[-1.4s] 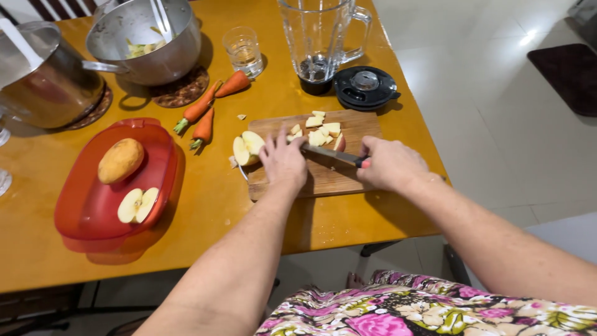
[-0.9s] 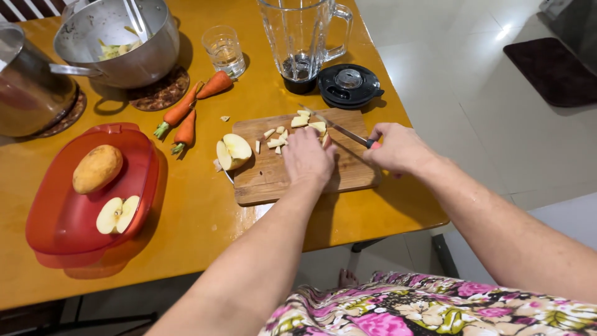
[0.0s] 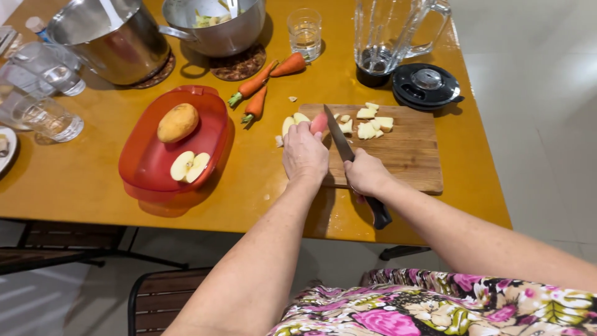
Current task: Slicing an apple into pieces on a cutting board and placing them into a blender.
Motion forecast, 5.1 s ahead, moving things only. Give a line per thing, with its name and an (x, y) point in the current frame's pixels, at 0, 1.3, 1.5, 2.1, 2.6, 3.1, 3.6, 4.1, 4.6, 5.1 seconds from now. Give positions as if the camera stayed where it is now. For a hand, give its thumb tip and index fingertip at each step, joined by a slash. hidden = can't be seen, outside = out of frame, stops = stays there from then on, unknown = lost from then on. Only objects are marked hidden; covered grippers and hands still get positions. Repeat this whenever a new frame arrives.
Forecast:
kitchen knife with black and red handle: (351, 161) (379, 155) (375, 165) (371, 163) (372, 164) (375, 167) (369, 170) (377, 164) (370, 165) (377, 165)
small red-skinned apple wedge: (318, 123) (347, 138) (348, 136) (346, 141) (346, 143) (344, 142) stops
left hand: (319, 135)/(310, 129) (340, 143)/(337, 138) (341, 142)/(340, 139) (335, 136)/(342, 141) (343, 145)/(339, 143) (339, 143)/(339, 141) (339, 144)/(338, 143) (333, 139)/(336, 138) (339, 145)/(339, 143) (337, 140)/(335, 141)
right hand: (345, 162)/(352, 166) (376, 157)/(383, 157) (373, 167)/(379, 167) (371, 167)/(377, 166) (372, 166)/(379, 165) (373, 168)/(379, 173) (369, 172)/(376, 172) (373, 166)/(380, 172) (369, 168)/(377, 171) (373, 166)/(381, 171)

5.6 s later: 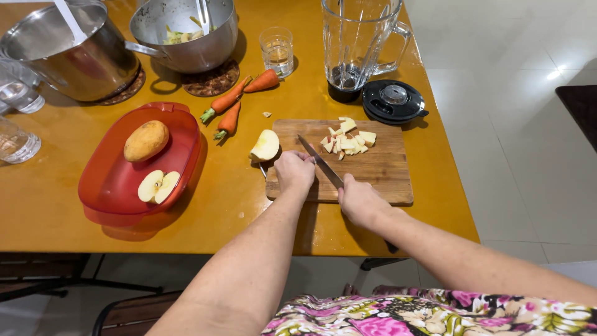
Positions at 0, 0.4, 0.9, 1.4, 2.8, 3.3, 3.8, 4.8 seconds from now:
kitchen knife with black and red handle: (340, 187) (362, 161) (380, 154) (380, 152) (395, 160) (389, 168) (396, 166) (347, 167)
pile of chopped apple pieces: (348, 140) (342, 138) (348, 136) (346, 133) (354, 131) (354, 134) (343, 140) (332, 121)
left hand: (312, 159)/(308, 163) (312, 140)/(318, 136) (348, 114)/(343, 106) (345, 105)/(336, 103) (364, 134)/(346, 124) (371, 144)/(350, 108) (349, 138)/(339, 130) (340, 122)/(340, 116)
right hand: (341, 188)/(348, 189) (358, 166)/(366, 172) (375, 156)/(386, 166) (377, 151)/(375, 162) (393, 159)/(393, 166) (389, 168)/(389, 169) (396, 167)/(395, 175) (345, 165)/(345, 177)

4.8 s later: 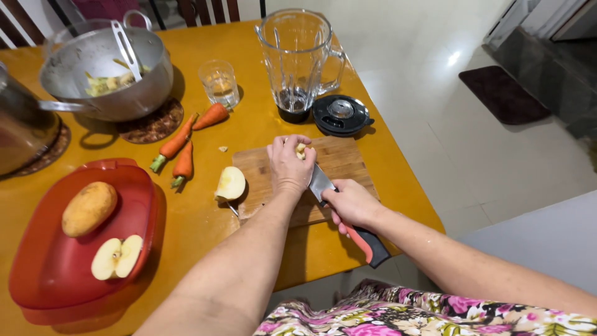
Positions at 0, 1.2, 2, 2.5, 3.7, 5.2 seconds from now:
kitchen knife with black and red handle: (326, 194) (336, 39) (341, 95) (368, 166) (355, 195) (362, 31)
pile of chopped apple pieces: (301, 151) (295, 4) (295, 96) stops
left hand: (308, 150)/(307, 144) outside (280, 60)/(276, 46) (327, 204)/(292, 167) (300, 185)/(294, 172) (286, 5)/outside
right hand: (325, 193)/(326, 204) (333, 38)/(336, 54) (339, 95)/(341, 105) (363, 165)/(366, 169) (347, 195)/(358, 205) (372, 42)/(365, 30)

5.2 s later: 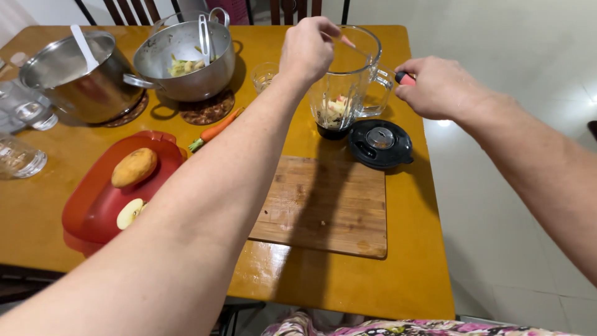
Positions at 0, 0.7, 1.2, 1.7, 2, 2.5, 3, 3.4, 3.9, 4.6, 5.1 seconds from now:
kitchen knife with black and red handle: (394, 75) (406, 90) (354, 119) (318, 195) (330, 203) (333, 214) (331, 213) (330, 213) (326, 211) (317, 207) (316, 210)
large red-skinned apple piece: (243, 191) (243, 191) (243, 191) (243, 183) (294, 188) (297, 195) (296, 186) (297, 191) (291, 187) (290, 189) (284, 192)
left hand: (323, 41)/(337, 32) (306, 86)/(340, 55) (237, 172)/(223, 152) (255, 197)/(246, 188) (284, 203)/(288, 177) (298, 197)/(278, 181) (290, 185)/(288, 171) (308, 211)/(288, 166) (305, 194)/(285, 179) (301, 202)/(282, 176) (297, 215)/(270, 163)
right hand: (400, 88)/(400, 74) (414, 113)/(415, 91) (351, 144)/(361, 118) (314, 209)/(320, 196) (326, 206)/(328, 211) (329, 217)/(335, 221) (327, 214)/(333, 219) (326, 215)/(329, 223) (321, 213)/(326, 220) (313, 207)/(320, 213) (314, 215)/(325, 214)

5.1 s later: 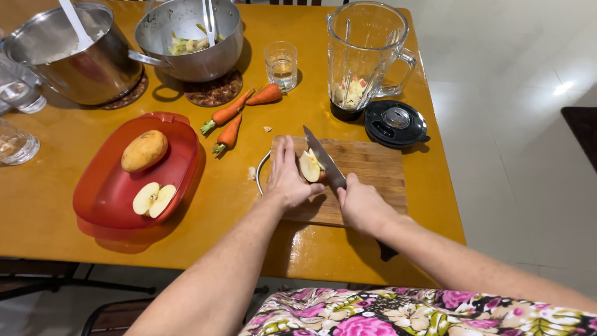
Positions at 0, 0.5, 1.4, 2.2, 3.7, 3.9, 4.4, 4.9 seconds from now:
kitchen knife with black and red handle: (341, 185) (345, 190) (343, 192) (346, 194) (336, 196) (341, 207) (348, 188) (342, 181)
large red-skinned apple piece: (311, 166) (319, 172) (311, 170) (310, 183) (307, 173) (299, 169) (297, 173) (296, 168)
left hand: (322, 190)/(293, 137) (338, 172)/(314, 136) (326, 186)/(298, 156) (306, 174)/(296, 162) (311, 179)/(299, 168) (305, 176)/(289, 162) (293, 174)/(291, 161) (306, 183)/(293, 157)
right hand: (341, 189)/(350, 189) (341, 196)/(352, 192) (342, 196)/(345, 202) (343, 196)/(347, 192) (338, 201)/(344, 201) (343, 210)/(349, 210) (346, 191)/(349, 198) (338, 181)/(333, 186)

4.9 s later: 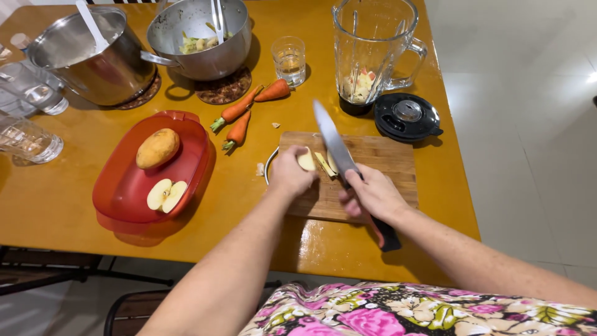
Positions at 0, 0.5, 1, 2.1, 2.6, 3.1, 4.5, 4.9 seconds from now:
kitchen knife with black and red handle: (351, 173) (315, 141) (302, 144) (296, 153) (321, 135) (290, 150) (327, 149) (349, 144)
large red-skinned apple piece: (306, 161) (297, 136) (292, 133) (289, 145) (291, 146) (290, 137) hidden (292, 167)
left hand: (316, 175)/(303, 150) (286, 136)/(303, 122) (271, 123)/(297, 113) (278, 144)/(290, 135) (283, 143)/(295, 135) (278, 136)/(291, 124) (319, 137)/(299, 144) (267, 148)/(259, 149)
right hand: (347, 172)/(342, 178) (318, 144)/(316, 131) (306, 150)/(309, 122) (298, 157)/(296, 133) (317, 132)/(311, 120) (296, 156)/(293, 123) (320, 164)/(335, 116) (342, 145)/(353, 140)

